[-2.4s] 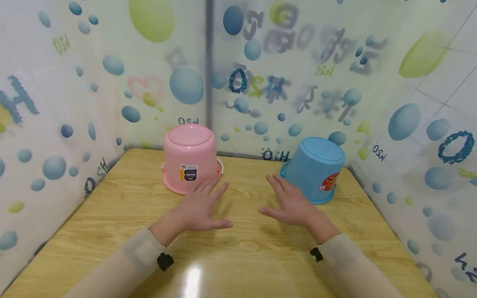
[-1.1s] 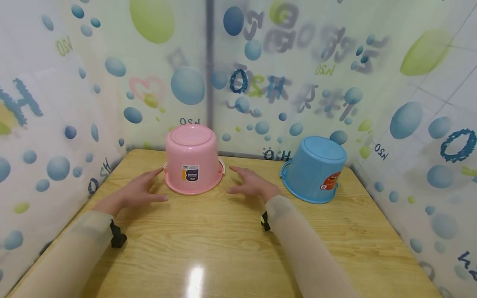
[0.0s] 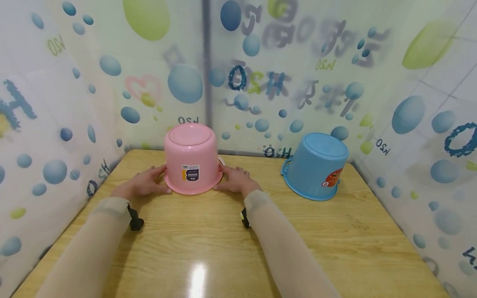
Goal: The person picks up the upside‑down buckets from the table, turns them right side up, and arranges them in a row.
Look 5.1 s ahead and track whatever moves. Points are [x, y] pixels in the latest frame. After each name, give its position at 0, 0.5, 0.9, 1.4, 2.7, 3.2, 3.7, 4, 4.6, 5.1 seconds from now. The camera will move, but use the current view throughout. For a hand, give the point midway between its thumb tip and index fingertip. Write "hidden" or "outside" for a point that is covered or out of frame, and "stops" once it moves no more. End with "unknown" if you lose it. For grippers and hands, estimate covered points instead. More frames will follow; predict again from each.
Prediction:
pink plastic bucket: [192, 160] [191, 159] [191, 157] [193, 155] [196, 141] [195, 135] [195, 132] [198, 138] [200, 148] [196, 149]
left hand: [167, 176] [168, 174] [166, 173] [164, 172] [164, 163] [161, 157] stops
right hand: [212, 174] [211, 174] [211, 172] [211, 173] [218, 165] [220, 161] [226, 150] stops

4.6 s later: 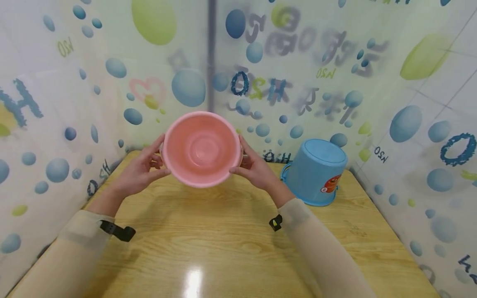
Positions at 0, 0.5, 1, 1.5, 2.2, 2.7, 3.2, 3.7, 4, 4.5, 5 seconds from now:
pink plastic bucket: [202, 150] [199, 151] [199, 159] [199, 163] [198, 161] stops
left hand: [164, 155] [163, 155] [164, 151] [164, 150] [166, 144] [164, 143] [161, 140] [144, 136] [140, 143] [170, 170] [215, 202]
right hand: [231, 152] [228, 152] [229, 148] [227, 148] [224, 144] [223, 143] [227, 143] [229, 151] [235, 162] [248, 186] [262, 200]

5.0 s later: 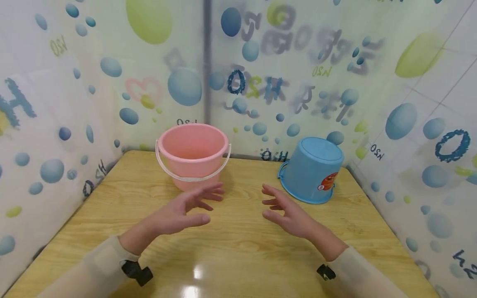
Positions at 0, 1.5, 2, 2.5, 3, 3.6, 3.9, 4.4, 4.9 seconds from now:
blue plastic bucket: [313, 171] [313, 171] [313, 171] [310, 170] [309, 169] [308, 168] [306, 166] [307, 161] [308, 152]
left hand: [212, 201] [279, 184] [281, 183] [282, 184] [282, 184] [281, 183] [280, 181] [280, 176] [279, 168]
right hand: [259, 199] [332, 192] [327, 192] [323, 193] unknown

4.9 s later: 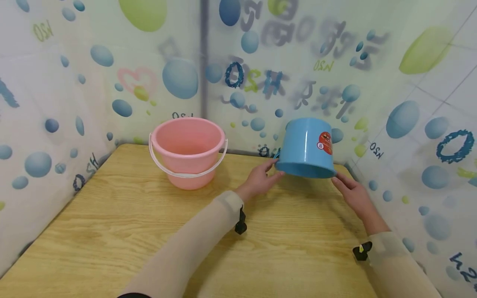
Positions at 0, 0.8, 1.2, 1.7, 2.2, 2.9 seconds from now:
blue plastic bucket: [307, 150] [307, 149] [309, 154] [310, 157] [309, 161] [305, 166]
left hand: [277, 165] [276, 158] [279, 158] [281, 154] [280, 150] [280, 148]
right hand: [332, 175] [334, 167] [335, 165] [338, 161] [338, 158] [333, 157]

